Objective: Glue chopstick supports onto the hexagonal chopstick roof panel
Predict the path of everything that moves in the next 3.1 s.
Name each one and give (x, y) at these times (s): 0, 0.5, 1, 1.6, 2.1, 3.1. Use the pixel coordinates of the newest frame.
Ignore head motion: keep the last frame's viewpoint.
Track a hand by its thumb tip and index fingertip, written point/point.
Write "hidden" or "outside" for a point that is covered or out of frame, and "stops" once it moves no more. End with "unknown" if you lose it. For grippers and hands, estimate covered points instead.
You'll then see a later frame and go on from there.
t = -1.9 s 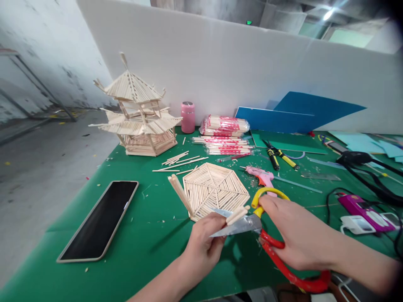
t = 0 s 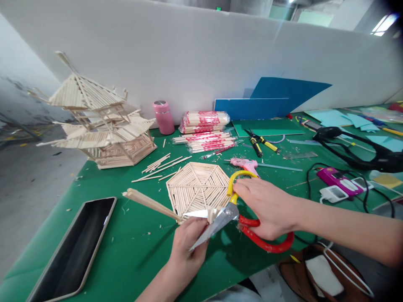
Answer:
scissors with red and yellow handles: (232, 211) (231, 211) (230, 208) (238, 209) (251, 213) (254, 244)
left hand: (205, 229)/(214, 232) (205, 228)/(213, 230) (206, 224)/(214, 226) (209, 221)/(216, 224) (209, 223)/(218, 224) (209, 220)/(217, 223)
right hand: (245, 221)/(240, 203) (248, 217)/(238, 201) (240, 223)/(235, 193) (247, 230)/(239, 188) (255, 226)/(265, 216) (265, 280)/(275, 287)

